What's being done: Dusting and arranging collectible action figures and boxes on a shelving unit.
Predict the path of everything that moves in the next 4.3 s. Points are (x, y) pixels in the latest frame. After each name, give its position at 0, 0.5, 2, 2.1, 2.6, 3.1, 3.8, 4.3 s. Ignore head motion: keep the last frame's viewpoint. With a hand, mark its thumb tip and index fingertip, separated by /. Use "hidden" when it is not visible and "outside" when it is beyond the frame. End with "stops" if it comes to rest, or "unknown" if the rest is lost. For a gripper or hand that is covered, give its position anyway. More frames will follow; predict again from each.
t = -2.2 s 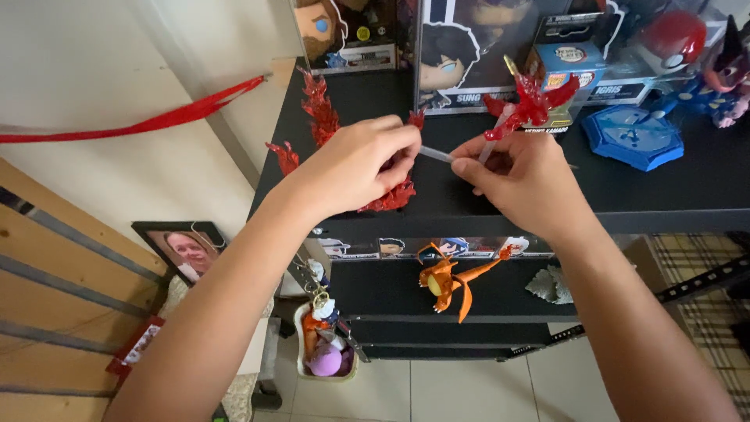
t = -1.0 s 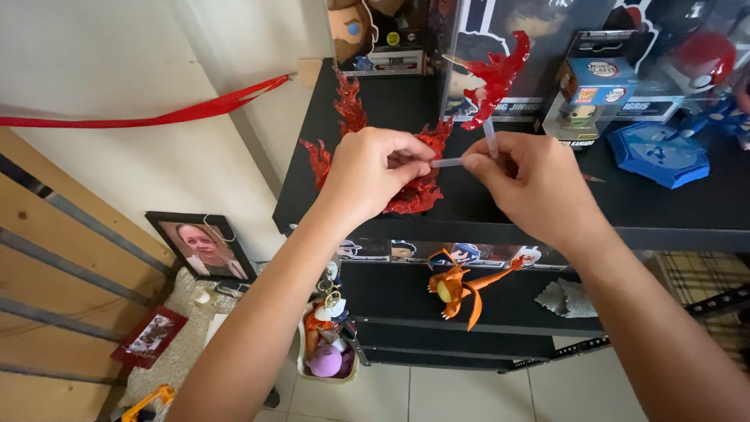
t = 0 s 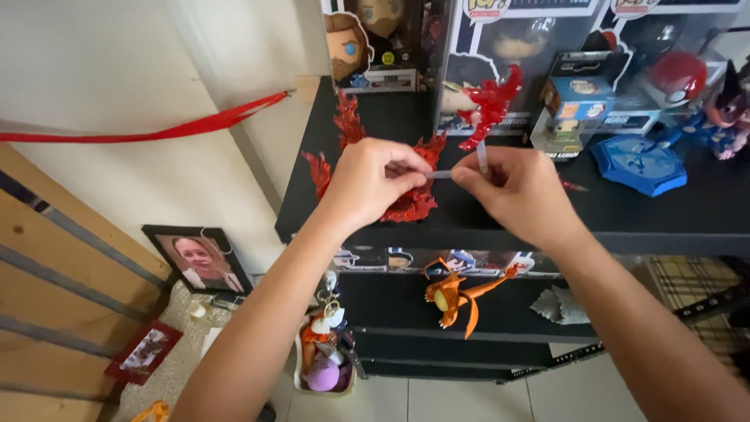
red flame display base: (379, 185) (359, 173) (385, 132) stops
red flame effect on clear support arm: (491, 103) (457, 123) hidden hidden (275, 104) hidden hidden hidden
orange Charizard figure: (446, 295) (446, 295) (446, 295) (451, 293) (451, 304) (534, 336) (556, 373) outside
gray dusting cloth: (560, 306) (560, 306) (560, 306) (560, 306) (603, 304) (717, 346) outside (686, 361)
left hand: (422, 179)/(427, 170) (391, 225)/(376, 203) (439, 323)/(426, 291) (452, 312)/(435, 282) (452, 303)/(443, 290) (520, 334)/(502, 303) (542, 385)/(540, 364) outside/(550, 405)
right hand: (459, 175)/(463, 174) (441, 205)/(438, 190) (528, 315)/(529, 307) (522, 322)/(522, 316) (590, 323)/(605, 289) (640, 375)/(679, 368) (650, 409)/(629, 377) (656, 360)/(645, 333)

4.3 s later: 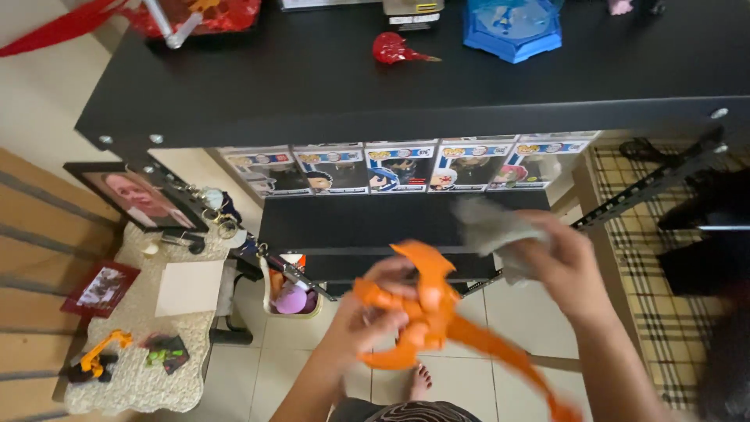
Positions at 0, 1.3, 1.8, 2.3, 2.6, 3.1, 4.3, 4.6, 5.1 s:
orange Charizard figure: (424, 311) (360, 352) (342, 403) (326, 399) (298, 394) (308, 360) (289, 377) (273, 397) (286, 379)
gray dusting cloth: (498, 234) (444, 369) outside outside outside (394, 357) (322, 415) outside outside
left hand: (402, 316)/(411, 297) (343, 334)/(350, 314) (328, 418)/(323, 379) outside/(321, 375) (315, 418)/(319, 358) (324, 374)/(318, 317) (321, 386)/(303, 330) (319, 393)/(300, 333) (305, 399)/(288, 342)
right hand: (525, 249)/(519, 224) (442, 363)/(446, 327) (374, 412)/(392, 354) (377, 411)/(385, 377) (391, 417)/(385, 370) (384, 347)/(394, 321) (305, 382)/(304, 352) outside/(280, 357) outside/(300, 349)

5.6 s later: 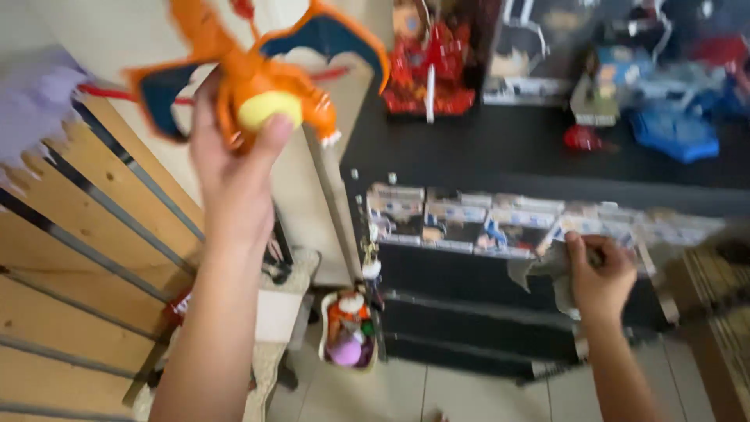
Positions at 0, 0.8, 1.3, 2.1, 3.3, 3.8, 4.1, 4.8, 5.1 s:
orange Charizard figure: (264, 96) (404, 17) (411, 5) (430, 60) (422, 68) stops
gray dusting cloth: (551, 272) (513, 252) (513, 252) (513, 252) (513, 252) (513, 252) (520, 275) (488, 187) (532, 215)
left hand: (288, 127)/(237, 75) (408, 31)/outside (412, 32)/outside (416, 79)/(412, 38) (393, 121)/(386, 88) (302, 198)/(295, 169) (332, 340)/(334, 322) (392, 302)/(399, 284) (394, 256)/(388, 236)
right hand: (570, 240)/(580, 250) (564, 282)/(615, 275) (527, 240)/(573, 209) outside (476, 34)/(470, 17) (596, 246)/(602, 248) (509, 298)/(520, 275) (465, 214)/(472, 197) (524, 246)/(525, 233)

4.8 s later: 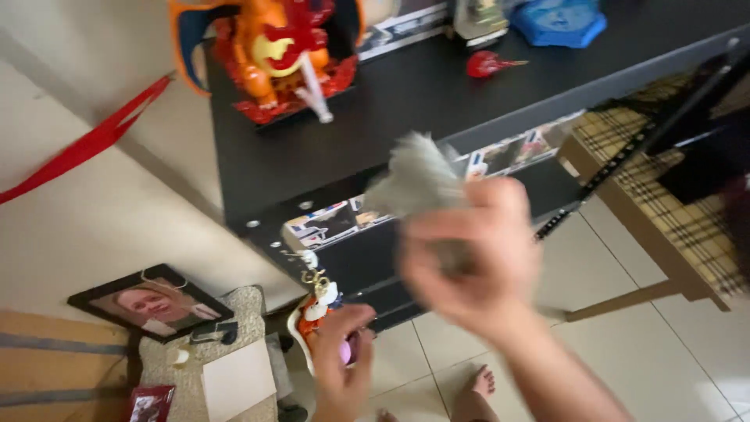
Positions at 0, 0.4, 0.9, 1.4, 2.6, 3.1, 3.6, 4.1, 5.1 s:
gray dusting cloth: (422, 188) (454, 173) (606, 68) hidden (295, 410) (283, 414) (293, 390) (518, 221) (542, 204)
green Ninja Turtle figure: hidden hidden hidden outside outside outside outside (623, 243) (539, 99)
arcade-style stand with pink backing card: hidden hidden hidden outside outside outside outside (554, 200) (515, 106)
left hand: (366, 336)/(364, 314) (350, 304)/(334, 288) (540, 151)/(533, 100) (483, 267)/(468, 238) outside outside outside (471, 249)/(374, 166) (431, 109)/(432, 45)
right hand: (415, 237)/(420, 220) (461, 208)/(457, 195) (586, 134)/(580, 102) (543, 178)/(532, 172) (264, 413)/(263, 410) outside/(254, 420) (206, 377)/(208, 383) (486, 140)/(460, 155) (517, 171)/(509, 134)

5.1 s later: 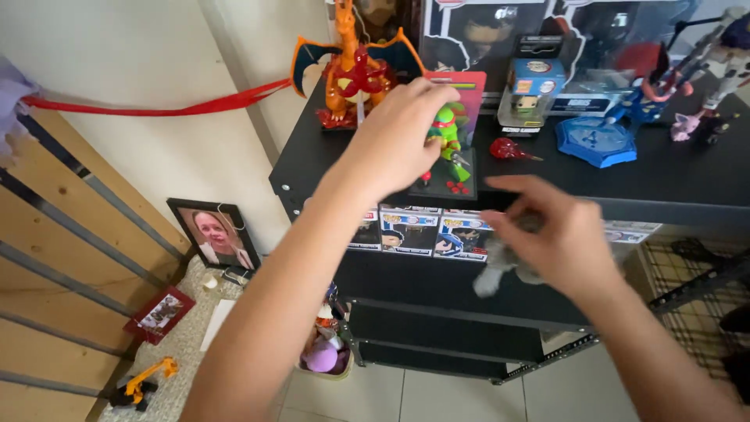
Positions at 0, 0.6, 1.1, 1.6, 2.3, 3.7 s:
gray dusting cloth: (506, 260) (494, 251) (494, 252) (503, 358) (585, 296) (509, 302)
green Ninja Turtle figure: (446, 135) (459, 134) (473, 111) (572, 301) (528, 332) (498, 282)
left hand: (439, 143)/(453, 94) (451, 121)/(459, 98) (467, 96)/(475, 63) (530, 311)/(515, 231) (498, 329)/(502, 289) (476, 284)/(485, 256)
right hand: (486, 217)/(494, 185) (472, 196)/(471, 181) (472, 205)/(479, 181) (521, 304)/(522, 292) (582, 278)/(581, 275) (501, 332)/(500, 302)

